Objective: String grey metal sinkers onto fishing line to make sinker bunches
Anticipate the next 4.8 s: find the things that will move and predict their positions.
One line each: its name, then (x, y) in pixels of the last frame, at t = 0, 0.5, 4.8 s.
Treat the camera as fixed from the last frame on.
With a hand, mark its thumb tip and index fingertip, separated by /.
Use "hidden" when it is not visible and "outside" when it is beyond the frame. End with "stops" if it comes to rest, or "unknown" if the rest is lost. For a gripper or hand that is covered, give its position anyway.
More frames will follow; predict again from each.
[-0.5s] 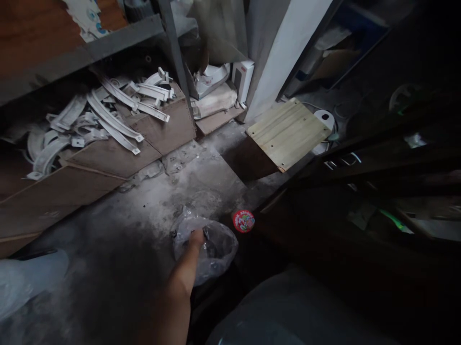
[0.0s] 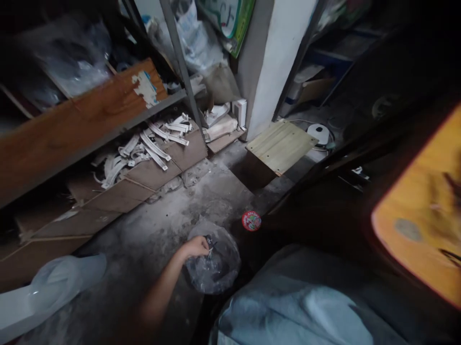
bunch of grey sinkers: hidden outside (317, 212)
clear plastic bag: (212, 261) hidden outside

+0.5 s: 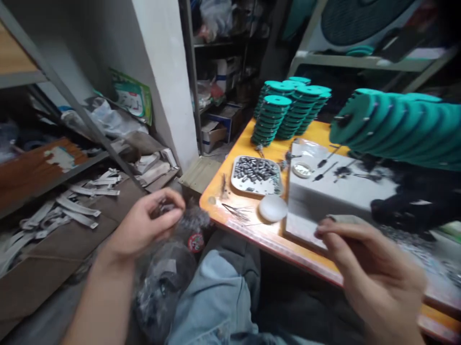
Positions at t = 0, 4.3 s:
bunch of grey sinkers: (193, 219) (167, 209)
clear plastic bag: (163, 289) (119, 340)
left hand: (182, 213)/(174, 213) (164, 211)/(160, 207)
right hand: (323, 234)/(320, 235) (330, 250)/(329, 248)

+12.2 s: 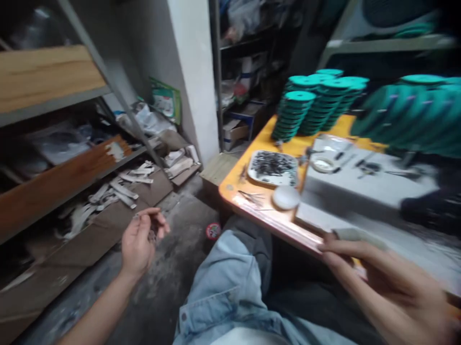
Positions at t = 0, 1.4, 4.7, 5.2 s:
bunch of grey sinkers: hidden hidden (281, 137) (332, 212)
left hand: (149, 213)/(157, 212) (247, 197)/(256, 183) (285, 132)/(281, 136) (343, 197)/(342, 205)
right hand: (327, 259)/(324, 257) (380, 264)/(375, 266) (363, 247)/(355, 249) (340, 243)/(331, 243)

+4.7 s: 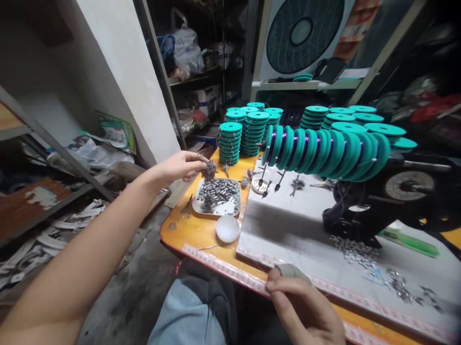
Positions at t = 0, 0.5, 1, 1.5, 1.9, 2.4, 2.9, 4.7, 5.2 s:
bunch of grey sinkers: (209, 171) (226, 262) (217, 280) (215, 303) (209, 314) (200, 312) (200, 310) (193, 333) (132, 276)
left hand: (208, 167)/(211, 168) (229, 249)/(242, 249) (241, 292)/(240, 288) (230, 313)/(228, 296) (239, 318)/(233, 310) (233, 312)/(227, 315) (232, 312)/(226, 315) (232, 322)/(231, 323) (172, 263)/(170, 257)
right hand: (272, 290)/(269, 293) (246, 296)/(238, 298) (247, 315)/(238, 324) (247, 304)/(240, 304) (250, 314)/(246, 323) (248, 318)/(238, 311) (247, 322)/(235, 316) (241, 344)/(235, 316) outside

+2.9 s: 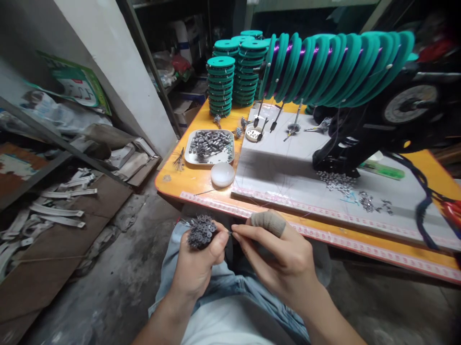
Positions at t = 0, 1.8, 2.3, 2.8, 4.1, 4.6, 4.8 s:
bunch of grey sinkers: (201, 232) (197, 248) (130, 211) (195, 178) stops
left hand: (229, 228)/(224, 234) (229, 237)/(228, 239) (169, 201)/(167, 196) (170, 166)/(180, 173) (219, 231)/(218, 245) (224, 232)/(221, 246) (224, 231)/(221, 244)
right hand: (242, 234)/(232, 230) (237, 248)/(232, 231) (261, 240)/(255, 252) (256, 213)/(249, 215) (241, 227)/(233, 227) (241, 229)/(233, 229) (241, 231)/(233, 229)

